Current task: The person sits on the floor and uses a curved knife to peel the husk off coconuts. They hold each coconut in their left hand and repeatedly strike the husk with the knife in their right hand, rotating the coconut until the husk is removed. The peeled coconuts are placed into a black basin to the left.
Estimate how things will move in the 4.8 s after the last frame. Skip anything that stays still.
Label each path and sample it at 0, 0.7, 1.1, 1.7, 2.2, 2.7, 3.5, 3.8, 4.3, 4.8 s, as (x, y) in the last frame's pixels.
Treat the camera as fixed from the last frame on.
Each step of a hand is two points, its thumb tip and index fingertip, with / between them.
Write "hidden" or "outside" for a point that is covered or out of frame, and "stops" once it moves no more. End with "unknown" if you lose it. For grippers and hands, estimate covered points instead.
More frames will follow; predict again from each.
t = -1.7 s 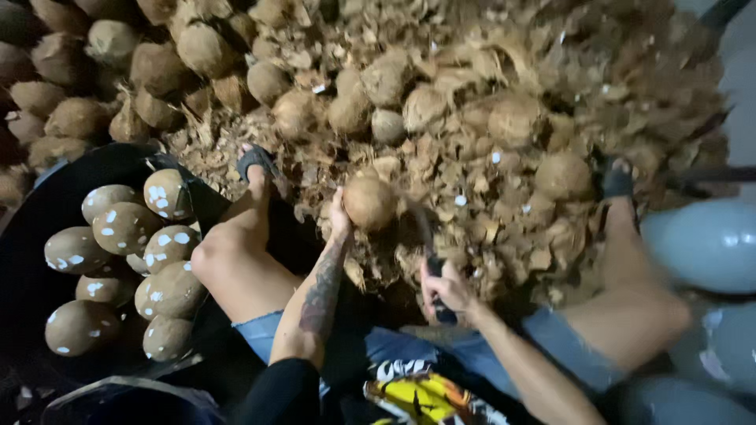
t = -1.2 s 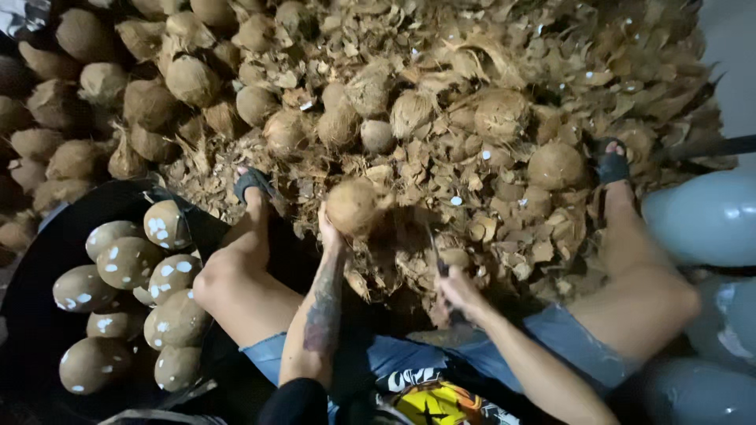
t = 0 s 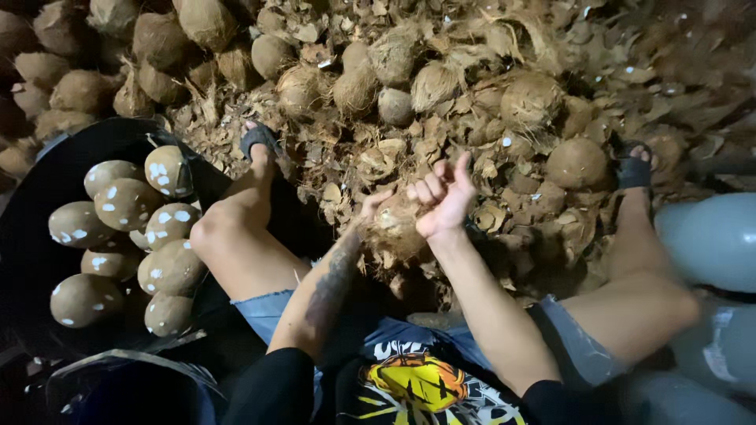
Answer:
brown coconut: (397, 227) (400, 258) (423, 182) (431, 204) (428, 229) (393, 210) (395, 220) (388, 224) (388, 227) (376, 198)
tuft of husk fiber: hidden hidden hidden hidden (522, 175) (500, 145) (477, 112) (495, 20) (493, 38) hidden
left hand: (403, 186)/(414, 197) (397, 227)/(410, 238) (397, 176)/(428, 171) (430, 177)/(444, 185) (417, 207)/(438, 199) (390, 192)/(411, 195) (373, 197)/(391, 197) (363, 204)/(380, 202) (366, 207)/(382, 208) (350, 182)/(362, 181)
right hand: (470, 160)/(442, 180) (523, 196)/(510, 209) (470, 188)/(445, 209) (546, 158)/(494, 196) (635, 151)/(580, 187) (383, 233)/(400, 217) (466, 115)/(460, 119) (483, 18)/(486, 25) (472, 187)/(473, 176) (468, 238)/(470, 236)

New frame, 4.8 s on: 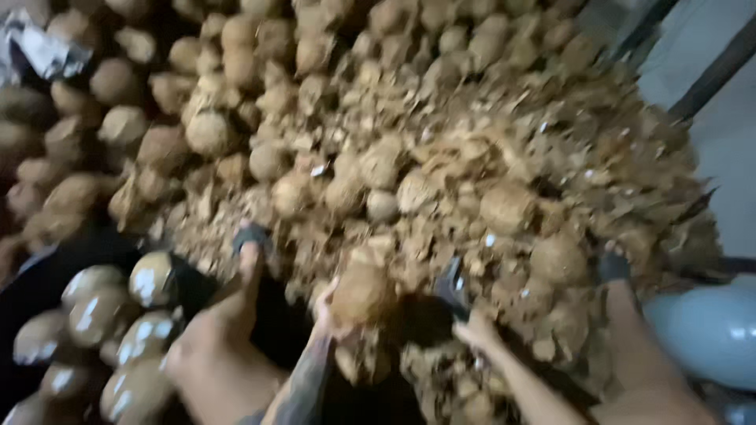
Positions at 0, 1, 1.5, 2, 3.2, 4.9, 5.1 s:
brown coconut: (363, 296) (367, 307) (371, 307) (368, 300) (360, 305) (367, 307) (368, 311)
curved knife: (452, 295) (478, 378) (404, 392) (431, 385) (456, 383) (427, 366) outside
left hand: (337, 280)/(349, 278) (349, 291)/(365, 288) (350, 293)/(369, 285) (346, 287)/(366, 283) (330, 284)/(357, 282) (339, 289)/(363, 284) (349, 292)/(367, 291)
right hand: (457, 335)/(459, 333) outside outside (421, 397)/outside (435, 389)/(440, 422) (424, 419)/outside (427, 422)/outside

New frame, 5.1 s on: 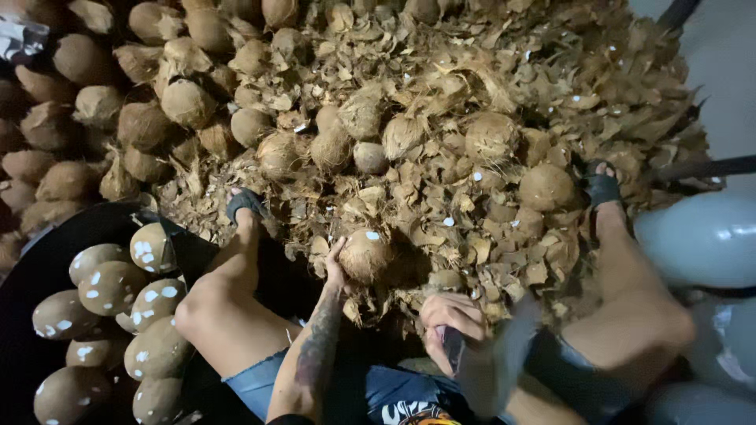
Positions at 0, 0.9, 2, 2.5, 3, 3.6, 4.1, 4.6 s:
brown coconut: (366, 256) (363, 251) (359, 239) (365, 242) (357, 239) (362, 245) (363, 251) (366, 254)
curved knife: (499, 354) (433, 274) (433, 260) (427, 269) (435, 299) (422, 285) (402, 283) (501, 361)
left hand: (345, 240)/(363, 239) (337, 239)/(361, 231) (328, 235)/(352, 231) (335, 235)/(358, 232) (320, 220)/(346, 218) (342, 227)/(356, 227) (344, 237)/(365, 237) (342, 239)/(363, 238)
right hand: (424, 333)/(431, 339) (429, 321)/(434, 333) (434, 313)/(446, 326) (433, 322)/(439, 323) (426, 322)/(432, 329) (426, 331)/(437, 341) (416, 325)/(426, 327) (436, 343)/(439, 337)

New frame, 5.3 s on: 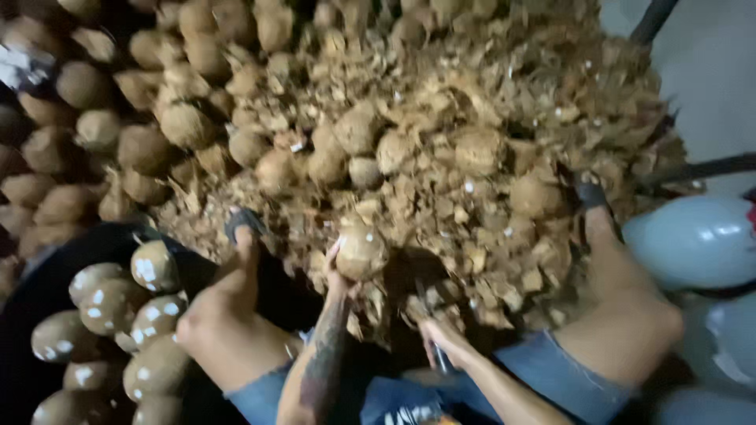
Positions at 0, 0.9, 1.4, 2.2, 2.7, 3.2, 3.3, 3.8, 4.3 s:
brown coconut: (360, 253) (366, 261) (363, 258) (366, 266) (377, 272) (366, 258) (364, 256) (369, 258) (374, 265)
curved knife: (428, 313) (513, 354) (497, 323) (444, 313) (416, 310) (435, 310) (430, 274) (435, 296) (436, 317)
left hand: (340, 248)/(352, 237) (347, 251)/(356, 247) (346, 245)/(363, 247) (338, 251)/(368, 245) (355, 254)/(367, 251) (341, 252)/(360, 245) (338, 248)/(348, 243) (339, 251)/(363, 246) (349, 252)/(370, 249)
right hand: (427, 332)/(423, 317) (423, 318)/(436, 319) (427, 319)/(432, 320) (435, 331)/(443, 350) (418, 338)/(431, 348) (427, 340)/(433, 347) (436, 330)/(442, 335) (442, 337)/(448, 348) (434, 344)/(435, 346)

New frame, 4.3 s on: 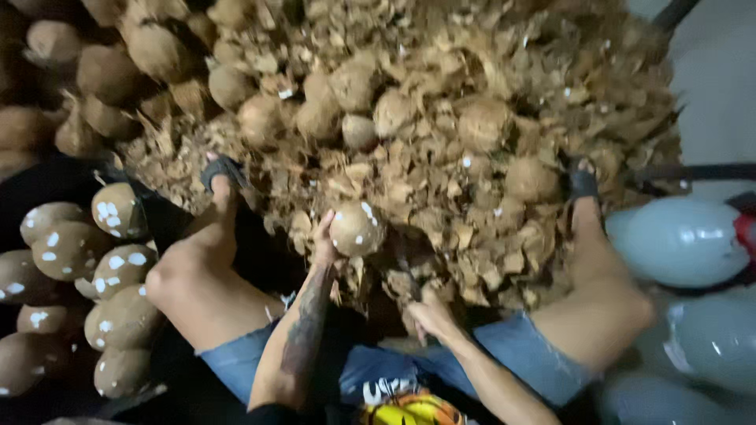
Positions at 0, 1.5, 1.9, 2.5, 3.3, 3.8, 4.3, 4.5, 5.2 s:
curved knife: (415, 287) (468, 348) (480, 237) (509, 274) (415, 276) (418, 289) (390, 263) (422, 263) (442, 235)
right hand: (410, 312)/(410, 315) (416, 304)/(420, 306) (466, 253)/(462, 255) (425, 299)/(430, 309) (398, 299)/(407, 324) (404, 301)/(412, 309) (399, 294)/(406, 295) (408, 295)/(414, 310) (415, 292)/(419, 309)

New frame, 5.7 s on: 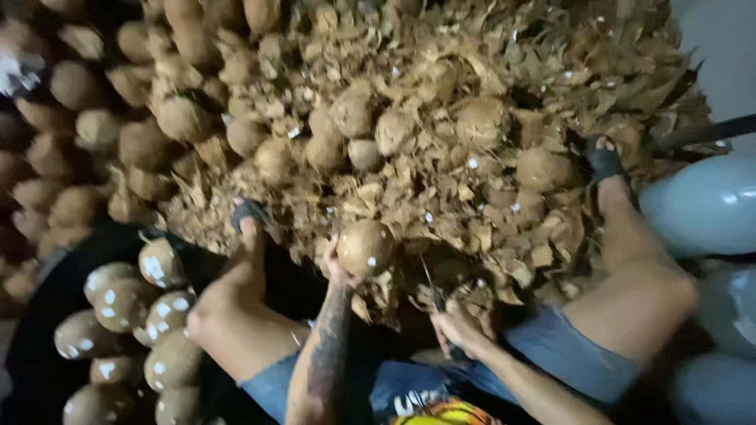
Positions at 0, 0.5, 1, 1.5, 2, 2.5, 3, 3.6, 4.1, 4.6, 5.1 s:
brown coconut: (365, 249) (363, 243) (360, 244) (354, 236) (363, 244) (370, 250) (368, 252) (368, 253) (361, 240) (361, 242) (358, 237)
curved knife: (435, 293) (418, 283) (484, 240) (424, 257) (428, 270) (439, 289) (408, 281) (447, 289) (390, 267) (396, 297) (380, 295)
right hand: (429, 312)/(420, 301) (430, 318)/(425, 307) (436, 322)/(441, 324) (429, 301)/(433, 309) (428, 311)/(432, 320) (435, 316)/(442, 329) (432, 317)/(438, 318) (433, 316)/(447, 329) (406, 315)/(413, 321) (417, 321)/(425, 302) (412, 340)/(421, 317)

